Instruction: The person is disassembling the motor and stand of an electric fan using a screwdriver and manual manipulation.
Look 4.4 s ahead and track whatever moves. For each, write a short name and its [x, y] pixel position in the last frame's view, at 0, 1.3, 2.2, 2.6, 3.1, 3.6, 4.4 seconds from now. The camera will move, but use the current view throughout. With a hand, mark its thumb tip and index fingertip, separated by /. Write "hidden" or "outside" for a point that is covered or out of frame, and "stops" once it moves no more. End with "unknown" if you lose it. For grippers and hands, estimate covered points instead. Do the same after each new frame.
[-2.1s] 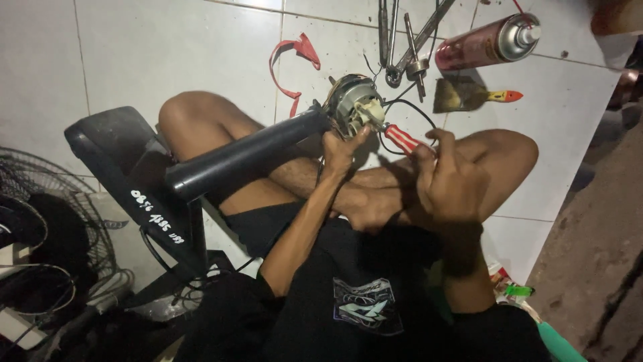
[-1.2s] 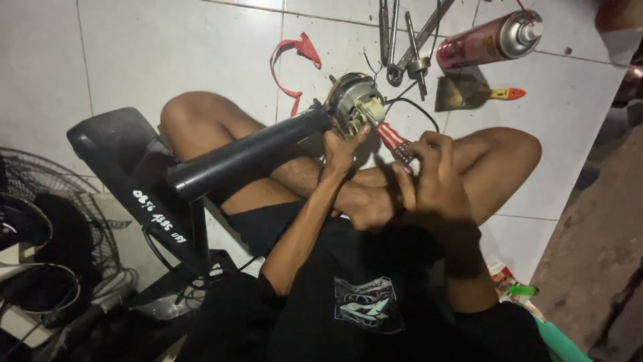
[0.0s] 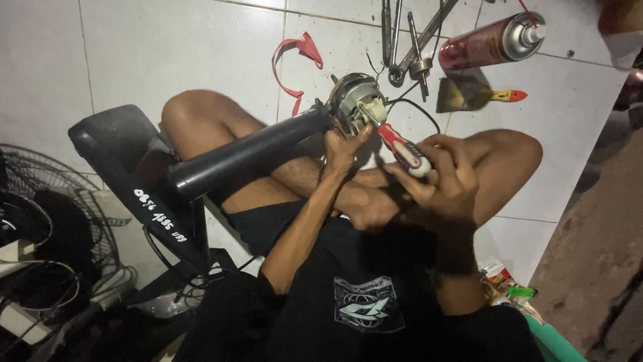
black fan stand with exposed motor: [240, 161] [239, 162] [236, 158] [239, 157] [239, 153] [244, 149] [244, 149]
red and white handled screwdriver: [395, 144] [396, 142] [392, 137] [398, 136] [396, 133] [394, 134] [401, 130]
right hand: [391, 169]/[409, 153] [379, 157]/[411, 129] [393, 167]/[402, 139] [397, 162]/[429, 124] [392, 157]/[430, 152] [389, 160]/[419, 143] [396, 141]/[439, 146]

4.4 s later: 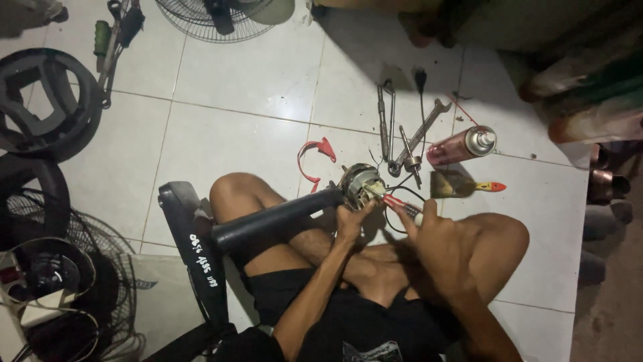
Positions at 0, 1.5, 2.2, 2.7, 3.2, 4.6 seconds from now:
red and white handled screwdriver: [396, 205] [387, 211] [385, 202] [383, 195] [422, 199] [445, 216]
left hand: [375, 204]/[370, 208] [372, 203]/[368, 202] [375, 198]/[369, 196] [376, 199]/[370, 200] [371, 199]/[364, 201] [359, 170]/[357, 176]
right hand: [393, 214]/[428, 218] [394, 221]/[401, 199] [391, 205]/[375, 181] [393, 206]/[378, 192] [405, 199]/[402, 190] [389, 191]/[387, 183]

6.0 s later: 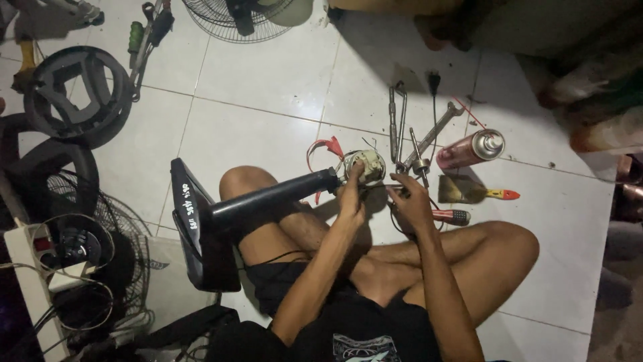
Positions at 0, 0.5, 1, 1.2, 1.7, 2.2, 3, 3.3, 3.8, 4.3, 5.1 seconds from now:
black fan stand with exposed motor: [264, 202] [268, 203] [265, 201] [270, 203] [274, 209] [271, 206] [270, 205] [270, 205] [270, 209] stops
left hand: [367, 154]/[362, 169] [365, 165]/[355, 183] [338, 183]/[340, 188] [369, 223]/[352, 187] [363, 199]/[361, 153] [365, 194]/[368, 152] [357, 192]/[367, 151] [366, 192]/[365, 149] [359, 194]/[363, 151] [353, 193]/[366, 154] [355, 194]/[367, 155]
right hand: [386, 190]/[390, 175] [370, 157]/[375, 140] [366, 153]/[372, 138] [367, 150]/[373, 137] [365, 149]/[373, 136] [394, 149]/[395, 135] [380, 183]/[380, 178] [382, 183]/[382, 178] [372, 182]/[373, 179] [374, 188]/[378, 185] [374, 185]/[382, 181]

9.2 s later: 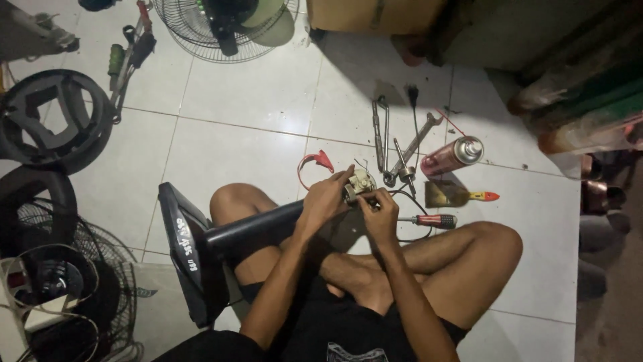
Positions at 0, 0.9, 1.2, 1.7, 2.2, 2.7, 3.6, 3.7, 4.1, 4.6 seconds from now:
black fan stand with exposed motor: [258, 225] [254, 226] [257, 228] [260, 229] [258, 227] [258, 226] [264, 227] [263, 225] [265, 230] [273, 228]
red and white handled screwdriver: [428, 219] [419, 223] [409, 229] [416, 209] [413, 202] [412, 201] [383, 193] [381, 190] hidden hidden
left hand: [341, 206]/[351, 168] [356, 207]/[344, 168] [352, 210]/[349, 166] [344, 209]/[353, 168] [343, 210]/[353, 170] [345, 210]/[354, 168] [343, 207]/[352, 178] [350, 203]/[353, 173] [341, 205]/[358, 179] [345, 200]/[347, 189]
right hand: [358, 198]/[364, 198] [409, 216]/[406, 209] [405, 208]/[400, 202] [389, 208]/[383, 206] [386, 203]/[386, 205] [385, 199]/[386, 203] [360, 192]/[365, 200] [355, 188]/[348, 183] [355, 192]/[347, 183] [346, 193]/[347, 185]

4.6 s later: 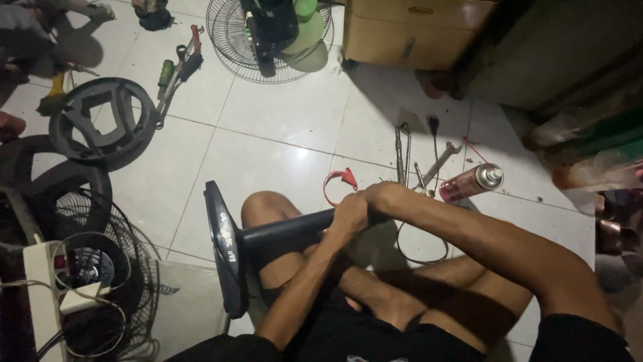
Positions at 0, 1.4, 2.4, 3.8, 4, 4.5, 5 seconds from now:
left hand: [363, 208]/[366, 197] [364, 212]/[376, 178] [368, 222]/[374, 182] [371, 218]/[376, 177] [372, 218]/[375, 176] [370, 217]/[376, 177] [375, 215]/[375, 176]
right hand: [367, 199]/[367, 192] [404, 200]/[410, 185] [382, 205]/[389, 193] [390, 199]/[393, 183] [400, 199]/[391, 182] [392, 199]/[396, 183] [386, 200]/[392, 179]

